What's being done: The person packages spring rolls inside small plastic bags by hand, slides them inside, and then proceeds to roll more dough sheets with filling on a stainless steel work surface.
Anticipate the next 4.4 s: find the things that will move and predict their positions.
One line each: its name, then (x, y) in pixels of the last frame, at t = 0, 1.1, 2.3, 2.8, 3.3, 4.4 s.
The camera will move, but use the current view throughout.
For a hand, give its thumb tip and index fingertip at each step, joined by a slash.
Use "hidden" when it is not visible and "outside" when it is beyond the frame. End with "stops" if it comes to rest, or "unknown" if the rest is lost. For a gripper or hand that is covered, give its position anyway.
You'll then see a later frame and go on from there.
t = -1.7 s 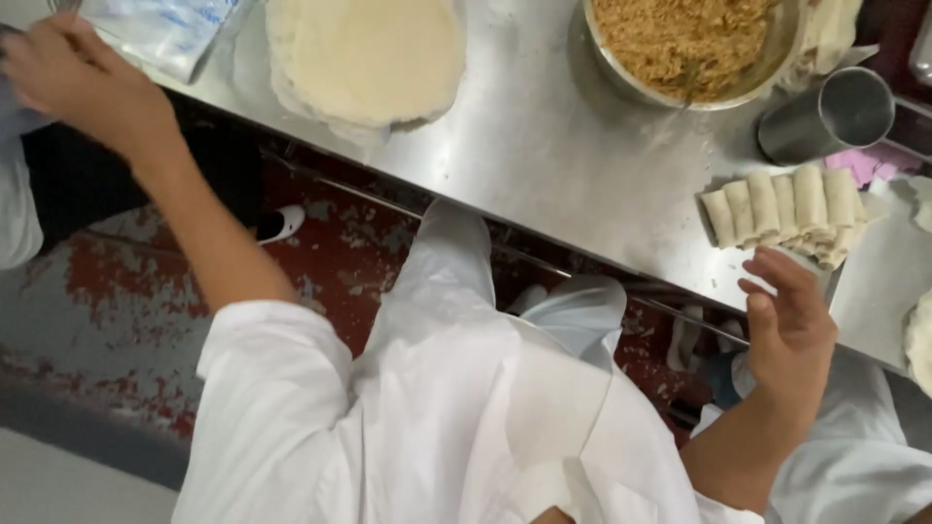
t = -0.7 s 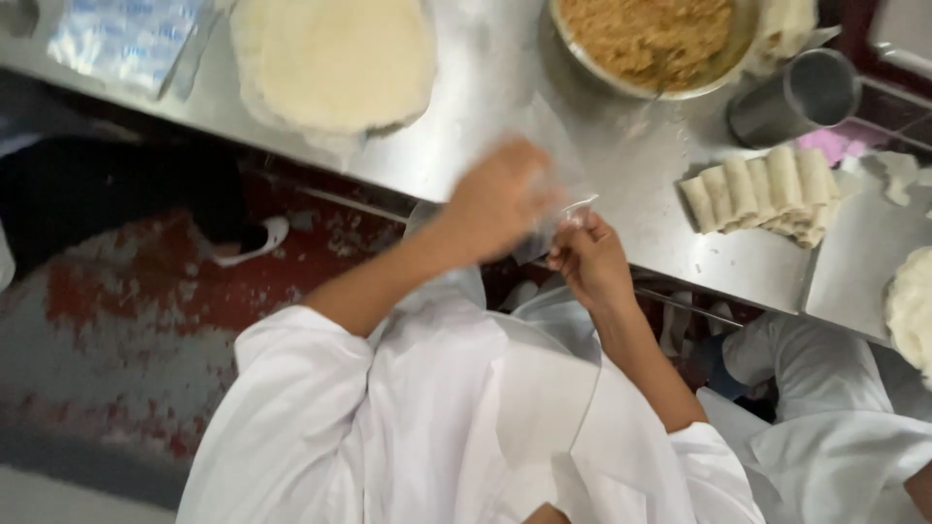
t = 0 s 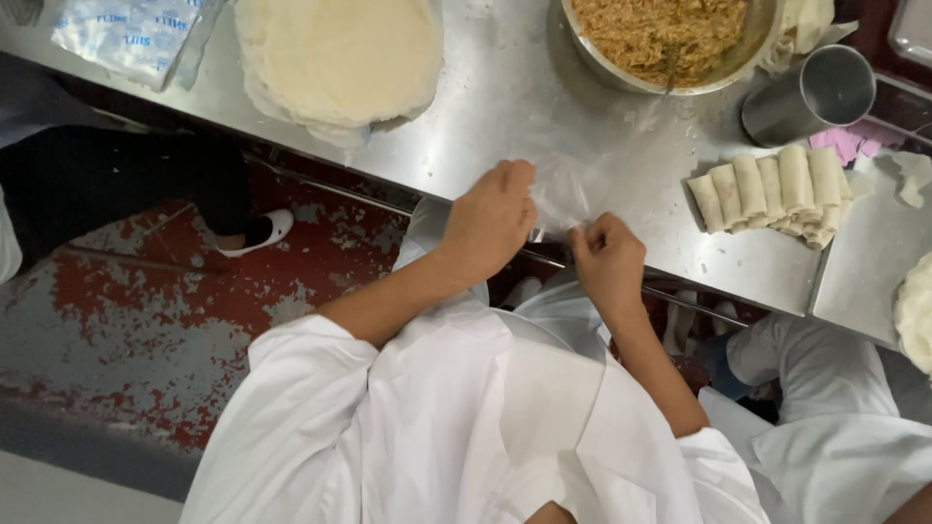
clear plastic bag: (565, 192) (547, 199) (658, 195) (618, 140) stops
first bunch of four spring rolls: hidden hidden hidden hidden (638, 180) (650, 204)
left hand: (521, 191)/(522, 189) (581, 239)/(577, 232) (559, 167)/(547, 172) (528, 79)/(507, 41) (642, 175)/(656, 174) (666, 200)/(688, 175)
right hand: (576, 230)/(591, 247) (573, 260)/(569, 250) (669, 223)/(644, 183) (804, 181)/(808, 193) (734, 186)/(776, 188) (667, 222)/(684, 193)

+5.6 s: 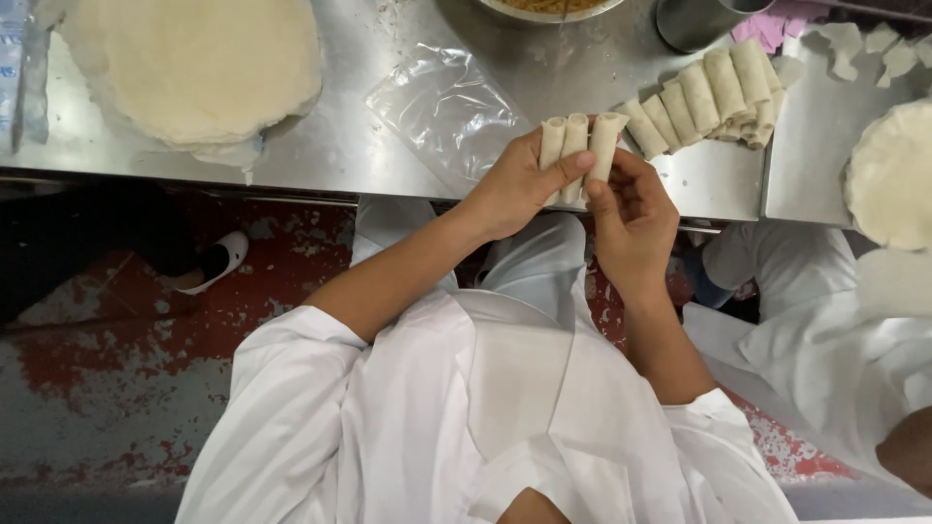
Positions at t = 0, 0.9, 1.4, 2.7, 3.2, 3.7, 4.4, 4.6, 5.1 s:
clear plastic bag: (444, 116) (444, 116) (444, 116) (458, 113) (504, 113) (555, 121) (566, 169) (567, 193) (566, 188)
first bunch of four spring rolls: (580, 151) (567, 147) (572, 148) (562, 206) (547, 155) (560, 157) (553, 141) (545, 154) (532, 165)
left hand: (603, 146)/(598, 152) (599, 140)/(586, 141) (589, 149)/(574, 155) (512, 162)/(507, 166) (571, 194)/(570, 196) (610, 221)/(610, 218) (603, 252)/(613, 245) (500, 199)/(528, 164) (481, 213)/(510, 179)
right hand: (593, 182)/(611, 148) (626, 155)/(615, 136) (604, 169)/(618, 128) (585, 194)/(557, 174) (564, 206)/(589, 173) (588, 200)/(602, 188) (555, 176)/(594, 131) (550, 176)/(580, 137) (540, 201)/(550, 140)

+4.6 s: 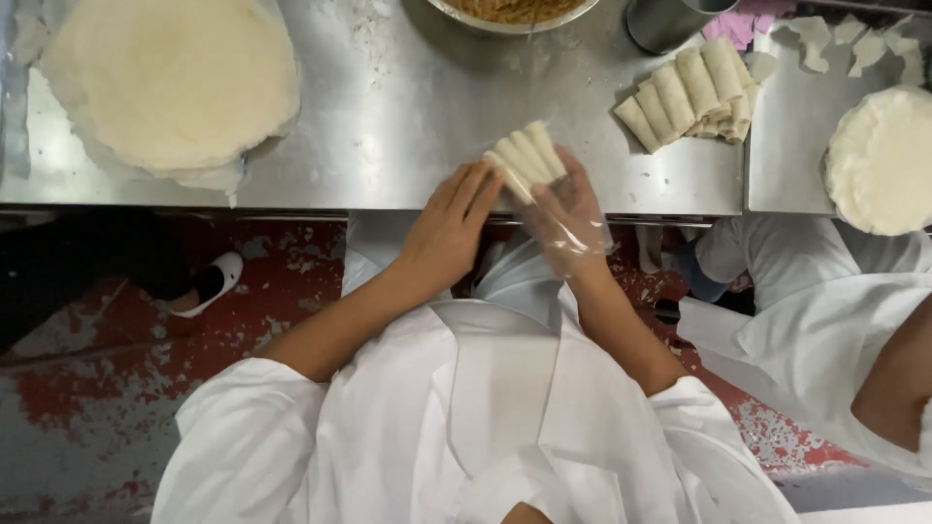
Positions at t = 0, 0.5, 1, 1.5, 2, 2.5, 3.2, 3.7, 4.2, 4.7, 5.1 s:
clear plastic bag: (550, 196) (547, 192) (532, 191) (522, 176) (522, 174) (489, 151) (502, 166) (503, 159) (485, 160) stops
first bunch of four spring rolls: (527, 159) (513, 171) (496, 171) (488, 165) (491, 168) (457, 121) (461, 123) (462, 123) (456, 139) stops
pair of spring rolls: hidden hidden hidden hidden hidden hidden hidden (632, 123) (576, 145) (574, 133) (595, 137)
second bunch of four spring rolls: hidden hidden hidden hidden hidden hidden hidden (654, 120) (605, 140) stops
left hand: (483, 206)/(508, 170) (466, 221)/(493, 185) (465, 177)/(486, 162) (536, 238)/(557, 203) (473, 187)/(473, 139) (508, 192)/(520, 146) (506, 208)/(515, 161) (526, 197)/(537, 160) (581, 132)/(558, 126) (579, 134)/(575, 123) (592, 137)/(581, 129)
right hand: (532, 180)/(560, 140) (523, 206)/(530, 145) (521, 206)/(541, 140) (510, 206)/(500, 134) (505, 187)/(503, 141) (504, 184)/(492, 145) (717, 137)/(711, 134) (632, 150)/(656, 152) (586, 171)/(597, 167) (648, 108)/(642, 124) (615, 141)/(614, 106)

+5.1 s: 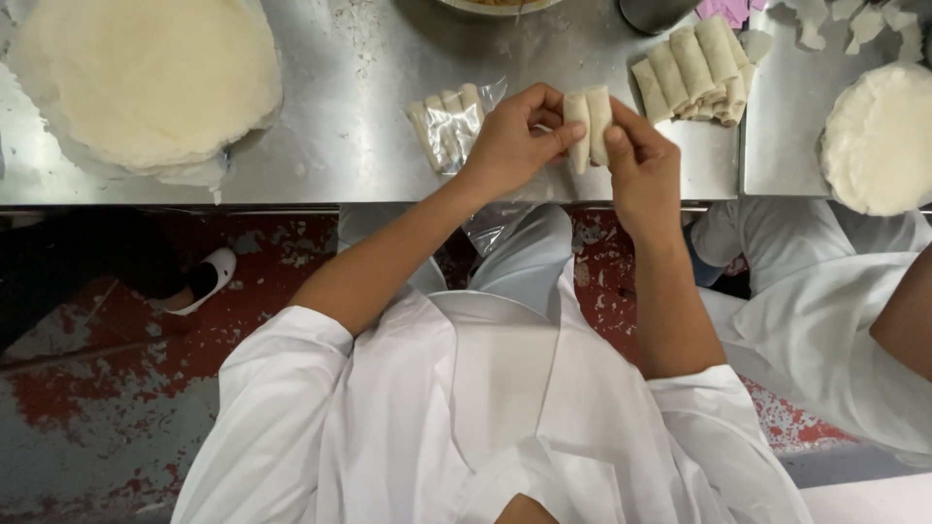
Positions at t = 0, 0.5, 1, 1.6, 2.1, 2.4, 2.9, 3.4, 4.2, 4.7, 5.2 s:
clear plastic bag: (469, 153) (469, 153) (469, 153) (469, 151) (468, 156) (492, 162) (460, 162) (455, 157) (467, 129) (450, 108) (450, 112)
first bunch of four spring rolls: (447, 125) (447, 125) (447, 125) (447, 125) (447, 125) (459, 153) (426, 152) (433, 155) (409, 110) (416, 85) (416, 89)
pair of spring rolls: (587, 127) outside outside (673, 113) (510, 148) (534, 149) (500, 137) (461, 122) (477, 92) (462, 62) (461, 66)
left hand: (583, 127)/(572, 119) (414, 100)/(429, 67) (388, 143)/(396, 141) (571, 185)/(565, 164) (562, 173)/(561, 170) (464, 128)/(464, 106) (525, 145)/(537, 125) (564, 171)/(563, 167) (468, 128)/(480, 83) (489, 160)/(497, 109) (488, 161)/(497, 107)
right hand: (607, 130)/(606, 94) outside outside (683, 139)/(697, 119) (550, 203)/(549, 200) (551, 169)/(555, 142) (525, 184)/(522, 156) (507, 208)/(500, 195) (485, 160)/(470, 135) (702, 71)/(748, 54) (641, 119)/(653, 84)

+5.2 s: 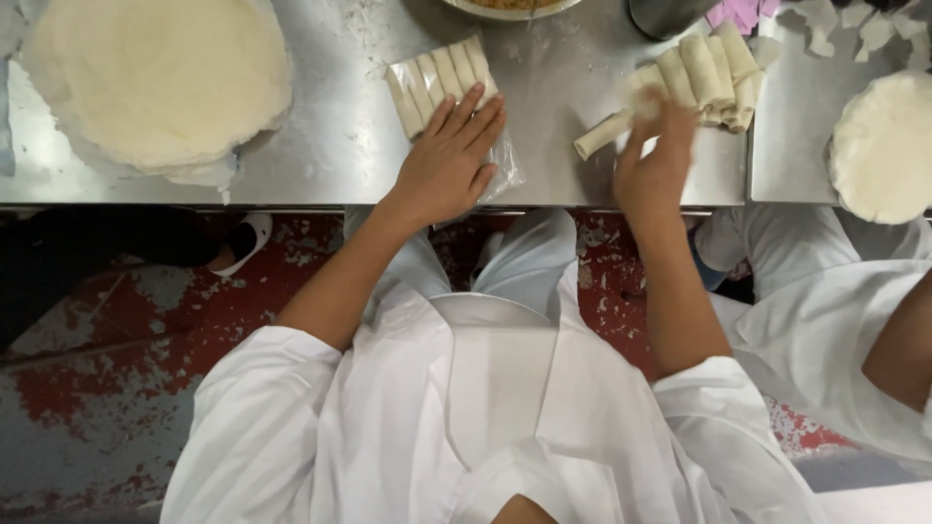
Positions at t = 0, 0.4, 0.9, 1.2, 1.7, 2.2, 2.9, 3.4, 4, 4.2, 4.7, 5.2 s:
second bunch of four spring rolls: (601, 135) (583, 116) (567, 107) (550, 127) (554, 131) (555, 129) (524, 136) (572, 116) (527, 115) (521, 118) (544, 137) (562, 134)
left hand: (494, 162)/(505, 109) (548, 159)/(529, 97) (545, 119)/(535, 83) (541, 127)/(545, 93) (537, 128)/(536, 106) (555, 137)/(547, 86) (550, 132)/(547, 105) (586, 127)/(579, 94) (558, 122)/(561, 115) (551, 123)/(549, 108) (568, 136)/(572, 115) (575, 134)/(573, 122)
right hand: (649, 123)/(661, 88) (599, 127)/(609, 113) (559, 124)/(578, 121) (546, 149)/(560, 147) (571, 142)/(590, 122) (537, 166)/(580, 110) (760, 50)/(758, 65) (593, 141)/(616, 122) (686, 111)/(676, 108) (747, 75)/(762, 91) (788, 82)/(779, 87) (600, 149)/(607, 108)

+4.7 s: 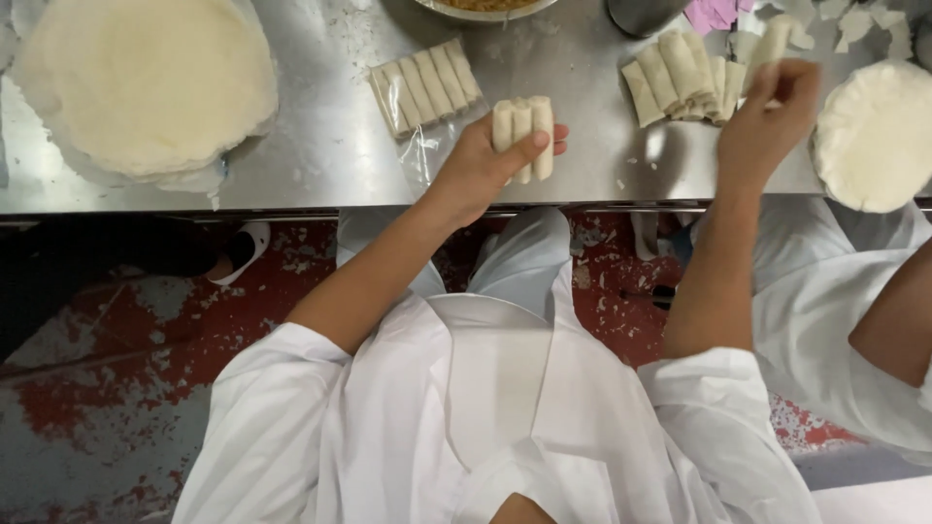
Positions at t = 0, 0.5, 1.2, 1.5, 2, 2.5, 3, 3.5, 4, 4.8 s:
second bunch of four spring rolls: (523, 137) (539, 134) (511, 146) (552, 201) (507, 189) (515, 183) (459, 147) (444, 153) (454, 152) (458, 152)
pair of spring rolls: hidden hidden hidden hidden hidden hidden hidden hidden (643, 89) (601, 89)
left hand: (544, 136)/(550, 115) (551, 133)/(550, 121) (508, 136)/(498, 97) (460, 211)/(456, 192) (471, 188)/(465, 203) (470, 193)/(473, 200) (474, 192)/(478, 196) (473, 201)/(470, 204) (466, 177)/(465, 133) (468, 174)/(469, 131)
right hand: (761, 77)/(753, 82) (575, 147)/(581, 107) (542, 174)/(554, 126) (583, 206)/(575, 171) (524, 215)/(530, 187) (535, 204)/(545, 175) (482, 175)/(494, 147) (482, 195)/(482, 148) (621, 156)/(616, 157) (611, 94)/(639, 100)

